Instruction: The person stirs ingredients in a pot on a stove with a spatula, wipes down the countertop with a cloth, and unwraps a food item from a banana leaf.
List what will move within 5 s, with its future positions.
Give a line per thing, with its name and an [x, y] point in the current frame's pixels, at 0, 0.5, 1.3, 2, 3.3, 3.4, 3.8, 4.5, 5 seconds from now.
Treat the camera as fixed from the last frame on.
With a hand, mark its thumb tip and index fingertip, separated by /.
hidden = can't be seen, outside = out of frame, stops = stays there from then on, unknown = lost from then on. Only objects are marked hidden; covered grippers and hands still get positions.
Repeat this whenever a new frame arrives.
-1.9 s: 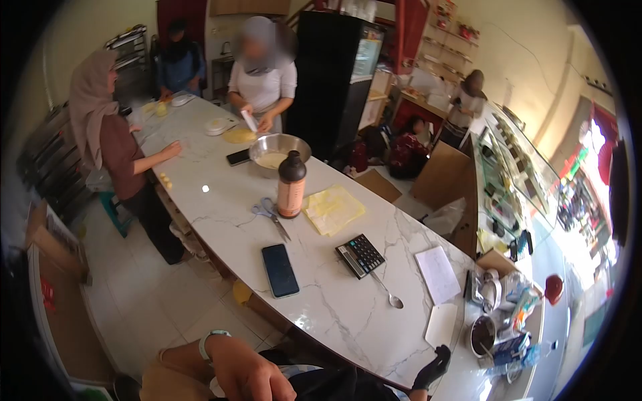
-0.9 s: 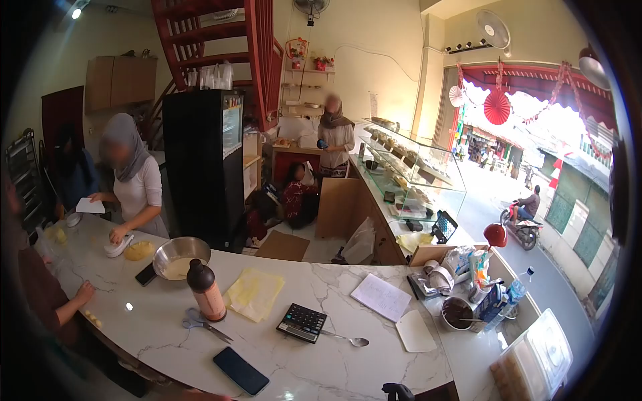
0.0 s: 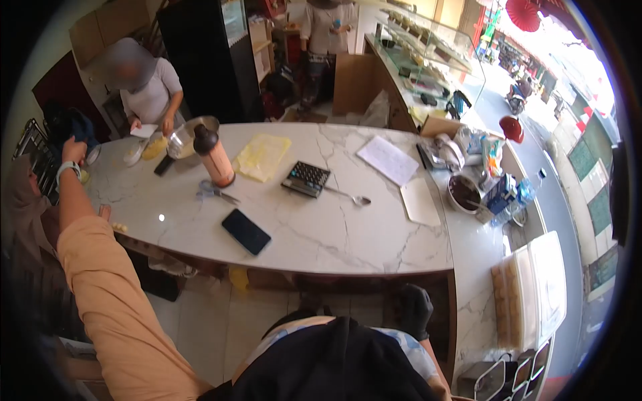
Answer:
black smartphone: [246, 232] [246, 232] [246, 232] [249, 235] [472, 300] [479, 311] [481, 334] stops
left hand: [86, 151]/[80, 140] [72, 150]/[63, 136] [207, 182]/[207, 182] [226, 238]/[247, 223] [456, 303]/[472, 287] [468, 306]/[486, 299] [493, 323]/[497, 337] [404, 364]/[417, 358] outside
right hand: [409, 295]/[407, 290] [435, 341]/[432, 335] [407, 366]/[406, 358] [351, 397]/[357, 391] outside outside outside outside outside

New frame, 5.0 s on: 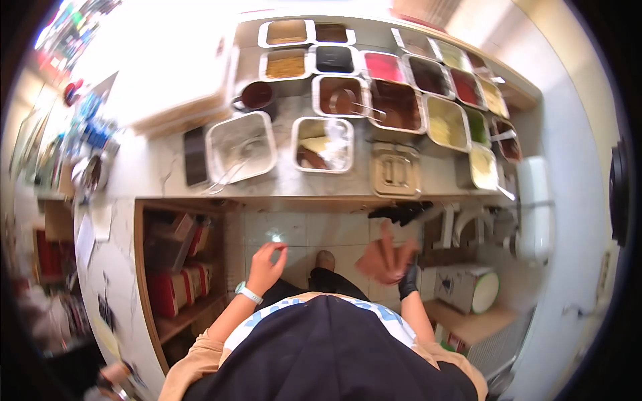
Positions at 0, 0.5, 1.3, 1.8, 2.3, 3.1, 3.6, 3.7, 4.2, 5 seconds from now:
steel container lid: [396, 170] [394, 172] [450, 125] stops
pink cloth: [384, 259] [378, 291] [387, 297] [410, 292] [375, 264] [216, 302] [129, 274] [107, 237] [107, 172] [84, 266]
white plastic dough scraper: [101, 221] [101, 221] [101, 221] [101, 221] [101, 221] [101, 221] [101, 221] [101, 221] [101, 220] [86, 290]
left hand: [286, 253]/[286, 249] [397, 184]/[403, 182] [445, 136]/[458, 137] [463, 201]/[469, 195] [374, 283]/[379, 245] [216, 298]/[213, 300] [128, 271]/[133, 256] [114, 262]/[117, 252] [102, 225]/[93, 238] [89, 304]/[86, 302]
right hand: [408, 258]/[400, 257] [387, 289]/[378, 293] [385, 289]/[378, 287] [397, 291]/[396, 279] [384, 249]/[370, 246] [281, 167]/[277, 167] [137, 260]/[123, 247] [120, 228]/[106, 211] [120, 190]/[109, 178] [95, 263]/[91, 264]

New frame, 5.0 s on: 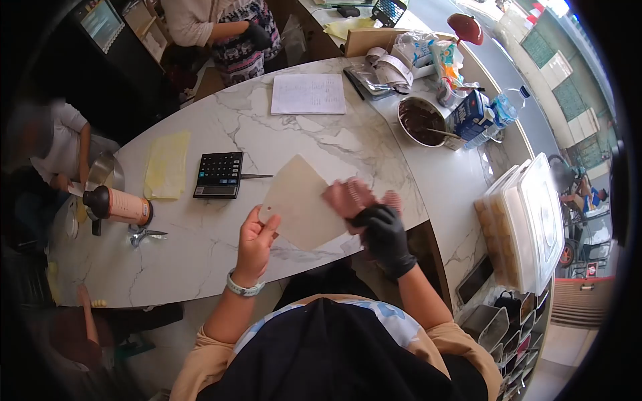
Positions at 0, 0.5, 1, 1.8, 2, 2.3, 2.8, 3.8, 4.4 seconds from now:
pink cloth: [357, 200] [376, 147] [259, 270] [339, 277] [394, 293] [406, 328] [424, 355] [354, 208] [233, 115]
white plastic dough scraper: [302, 204] [234, 219] [210, 312] [294, 344] [345, 349] [392, 357] [445, 329] [205, 262] [175, 309]
long metal spoon: [260, 176] [278, 177] [185, 247] [334, 282] [371, 286] [416, 322] [472, 307] hidden hidden
black calculator: [219, 175] [219, 175] [219, 175] [219, 175] [219, 175] [219, 175] [219, 175] [219, 175] [181, 233]
left hand: [276, 216]/[279, 211] [264, 182]/[260, 179] [192, 261]/[197, 256] [317, 297]/[317, 298] [376, 313]/[375, 316] [416, 342]/[412, 345] [476, 318]/[471, 318] [200, 207]/[216, 217] [169, 253]/[176, 265]
right hand: [371, 225]/[368, 218] [368, 166]/[365, 143] [271, 284]/[266, 283] [333, 294]/[332, 281] [378, 304]/[381, 293] [421, 320]/[414, 313] [437, 351]/[436, 345] [332, 216]/[338, 195] [219, 134]/[217, 119]

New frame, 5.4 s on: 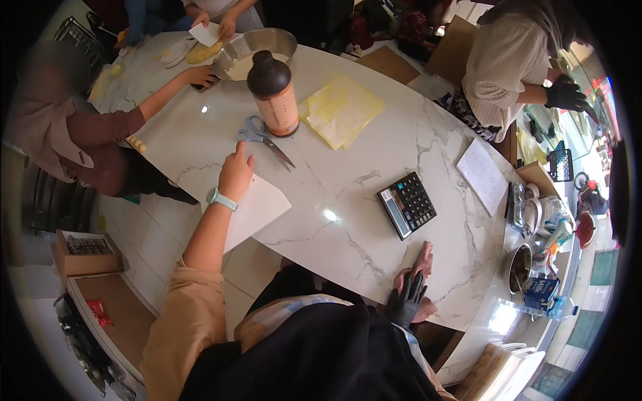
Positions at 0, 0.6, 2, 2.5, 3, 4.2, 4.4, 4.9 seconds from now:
pink cloth: [417, 284] [250, 191] outside outside outside outside outside outside
white plastic dough scraper: [257, 210] [152, 223] [231, 393] outside [261, 396] outside outside outside
blue-handled scissors: [265, 139] [176, 163] [282, 387] outside hidden outside stops
left hand: [257, 157]/[250, 147] [160, 179]/[158, 184] [260, 381]/[262, 390] outside [285, 394]/[283, 398] outside outside outside
right hand: [394, 293]/[408, 274] [233, 203]/[240, 179] [285, 397]/[289, 393] outside outside outside outside outside

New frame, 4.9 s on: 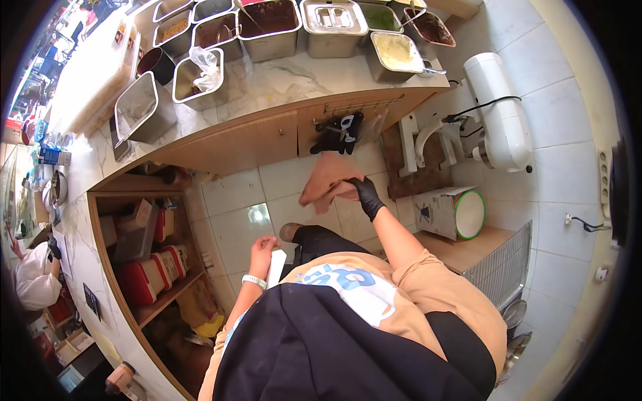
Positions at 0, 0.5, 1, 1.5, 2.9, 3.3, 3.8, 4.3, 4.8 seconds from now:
pink cloth: [327, 180] [355, 139] [349, 136] [355, 135] stops
white plastic dough scraper: [276, 269] [277, 282] [272, 289] [265, 194] [285, 92] [284, 92] stops
clear plastic bag of snacks: [376, 124] hidden hidden hidden [394, 114] [381, 122] [377, 122] [391, 121] [432, 168]
left hand: [276, 238]/[274, 238] [273, 266]/[275, 268] [264, 266]/[272, 274] [221, 168]/[236, 187] [285, 82]/[268, 79] [279, 82]/[270, 73] [280, 81]/[272, 73] [281, 81]/[272, 73] [369, 132]/[372, 119]
right hand: [349, 178]/[347, 176] [367, 123]/[372, 121] [348, 124]/[359, 115] [319, 182]/[314, 168] [394, 123]/[393, 120] [377, 132]/[377, 131] [383, 114]/[385, 116] [408, 123]/[404, 122] [449, 183]/[436, 175]

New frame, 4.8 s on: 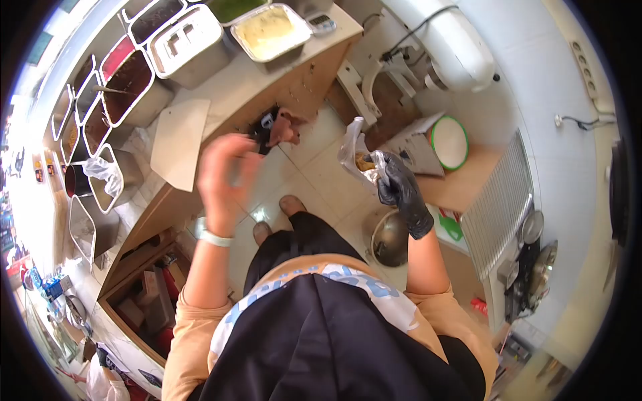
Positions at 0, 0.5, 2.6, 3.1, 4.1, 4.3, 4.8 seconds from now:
clear plastic bag of snacks: [361, 157] [338, 261] hidden hidden hidden hidden hidden
banana-leaf wrapped food: hidden [320, 261] [265, 335] [221, 338] [281, 400] [271, 394] [255, 400]
left hand: [257, 168]/[249, 155] [308, 271]/[306, 251] [256, 334]/[263, 331] [226, 340]/[226, 334] outside/[281, 396] [283, 392]/[278, 390] [253, 390]/[267, 399]
right hand: [389, 166]/[371, 159] [376, 274]/[372, 253] [306, 99]/[313, 89] [295, 110]/[292, 109] [266, 399]/outside [253, 397]/[256, 395] outside/[246, 400]

